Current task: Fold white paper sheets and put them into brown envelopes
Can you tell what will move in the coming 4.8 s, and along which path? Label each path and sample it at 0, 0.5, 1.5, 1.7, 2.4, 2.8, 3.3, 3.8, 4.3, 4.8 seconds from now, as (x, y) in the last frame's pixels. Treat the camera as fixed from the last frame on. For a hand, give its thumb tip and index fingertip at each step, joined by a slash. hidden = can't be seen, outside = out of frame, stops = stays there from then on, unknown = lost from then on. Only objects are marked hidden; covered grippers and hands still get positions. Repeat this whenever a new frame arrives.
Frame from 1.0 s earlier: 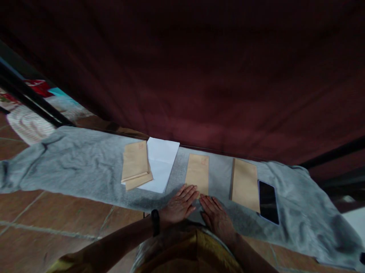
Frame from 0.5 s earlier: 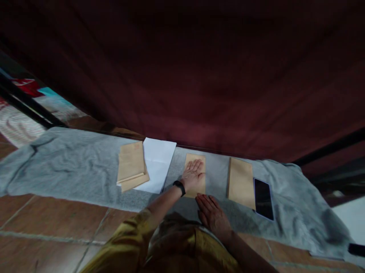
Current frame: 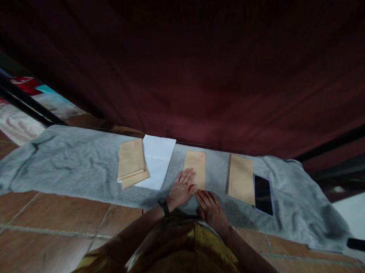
left hand: (193, 186)/(195, 174) (185, 184)/(181, 174) (192, 192)/(192, 182) (184, 188)/(185, 179) (204, 164)/(203, 155) (203, 177)/(205, 166) (203, 192)/(208, 182) (205, 213)/(207, 197) stops
right hand: (201, 208)/(194, 195) (196, 200)/(193, 193) (205, 196)/(198, 197) (201, 204)/(196, 190) (198, 205)/(196, 190) (198, 206)/(196, 191) (209, 201)/(203, 195) (203, 185)/(199, 177) (201, 172)/(200, 162) (203, 182)/(200, 172)

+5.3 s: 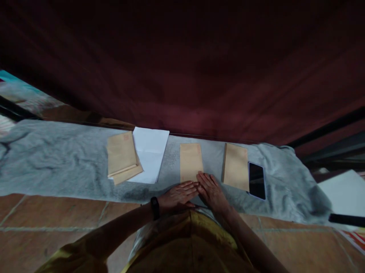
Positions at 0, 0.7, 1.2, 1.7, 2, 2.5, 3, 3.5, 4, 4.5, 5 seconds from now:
left hand: (195, 208)/(200, 192) (202, 173)/(202, 162) (202, 161)/(202, 150) (201, 179)/(204, 169) (199, 189)/(205, 178) (195, 204)/(200, 186) (192, 202)/(195, 188) (190, 202)/(194, 186) (190, 201)/(195, 186) (187, 199)/(192, 186) (187, 192)/(190, 184)
right hand: (200, 189)/(196, 177) (203, 198)/(197, 187) (204, 197)/(197, 187) (204, 198)/(198, 189) (204, 198)/(199, 188) (205, 197)/(199, 188) (193, 185)/(190, 173) (194, 173)/(194, 162) (190, 155)/(194, 147) (194, 183)/(193, 170) (202, 185)/(203, 173)

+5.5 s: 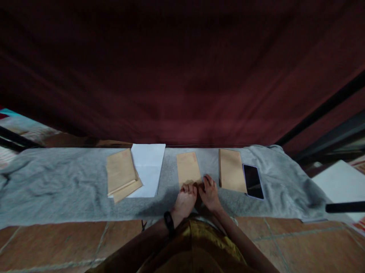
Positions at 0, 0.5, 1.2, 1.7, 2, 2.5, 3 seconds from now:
brown envelope: (189, 171) (182, 164) (195, 173) stops
left hand: (191, 193)/(193, 189) (185, 180)/(185, 183) (194, 191)/(198, 190) (204, 169)/(203, 160) (204, 173)/(205, 164) (196, 195)/(201, 184) (189, 189)/(186, 176)
right hand: (201, 187)/(200, 179) (216, 179)/(213, 173) (197, 205)/(192, 192) (201, 206)/(193, 197) (204, 202)/(196, 194) (203, 203)/(196, 195) (201, 201)/(195, 191)

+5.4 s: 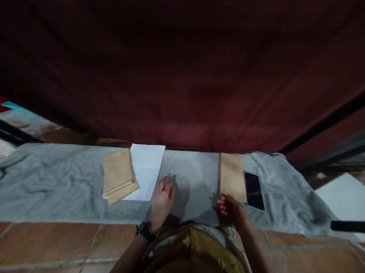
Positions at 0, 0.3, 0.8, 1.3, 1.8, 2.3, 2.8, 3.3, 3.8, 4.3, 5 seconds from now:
white paper sheet: (145, 170) (145, 170) (148, 167) (187, 175) (189, 179) stops
left hand: (171, 189)/(172, 181) (152, 189)/(152, 183) (150, 184)/(150, 186) (190, 201)/(196, 198) (179, 190)/(176, 180) (183, 195)/(187, 183) (178, 194)/(175, 181) (176, 214)/(183, 201) (171, 213)/(182, 205) (177, 202)/(181, 196) (181, 168)/(179, 159)
right hand: (225, 195)/(223, 199) (216, 197)/(215, 198) (215, 199)/(215, 199) (201, 190)/(201, 189) (204, 178)/(203, 177) (191, 190)/(189, 179) (198, 189)/(203, 177) (200, 189)/(206, 177) (195, 192)/(197, 180) (187, 180)/(186, 172) (193, 163)/(195, 156)

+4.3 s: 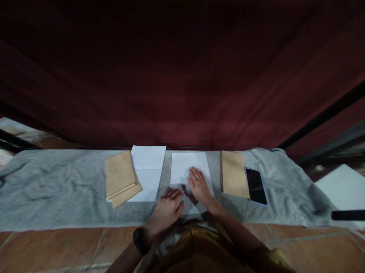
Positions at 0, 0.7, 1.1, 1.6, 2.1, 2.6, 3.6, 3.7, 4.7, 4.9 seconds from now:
left hand: (181, 201)/(185, 195) (183, 168)/(180, 158) (189, 164)/(188, 155) (186, 163)/(186, 155) (180, 161)/(176, 154) (188, 177)/(185, 166) (178, 189)/(176, 176) (185, 196)/(187, 182) (174, 212)/(181, 201) (171, 207)/(179, 203)
right hand: (189, 179)/(188, 171) (195, 162)/(197, 155) (198, 162)/(200, 155) (189, 160)/(189, 155) (199, 161)/(203, 155) (200, 162)/(205, 155) (201, 182)/(204, 171) (193, 190)/(192, 178) (203, 196)/(205, 183) (209, 194)/(206, 184)

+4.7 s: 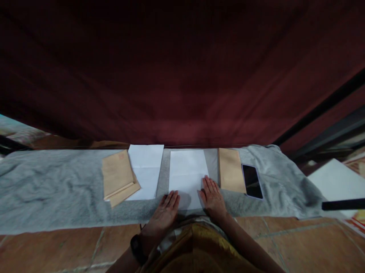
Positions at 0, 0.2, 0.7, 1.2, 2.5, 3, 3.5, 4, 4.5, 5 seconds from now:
left hand: (172, 210)/(180, 199) (170, 204)/(178, 200) (168, 190)/(170, 191) (171, 184)/(166, 174) (187, 179)/(187, 168) (180, 177)/(175, 166) (180, 176)/(175, 166) (191, 183)/(192, 172) (192, 187)/(192, 175) (193, 187)/(192, 175)
right hand: (201, 192)/(202, 180) (207, 191)/(204, 181) (210, 193)/(206, 185) (209, 184)/(208, 185) (190, 178)/(191, 168) (198, 176)/(204, 166) (187, 180)/(189, 169) (195, 182)/(195, 170) (196, 182)/(198, 170) (198, 180)/(199, 170)

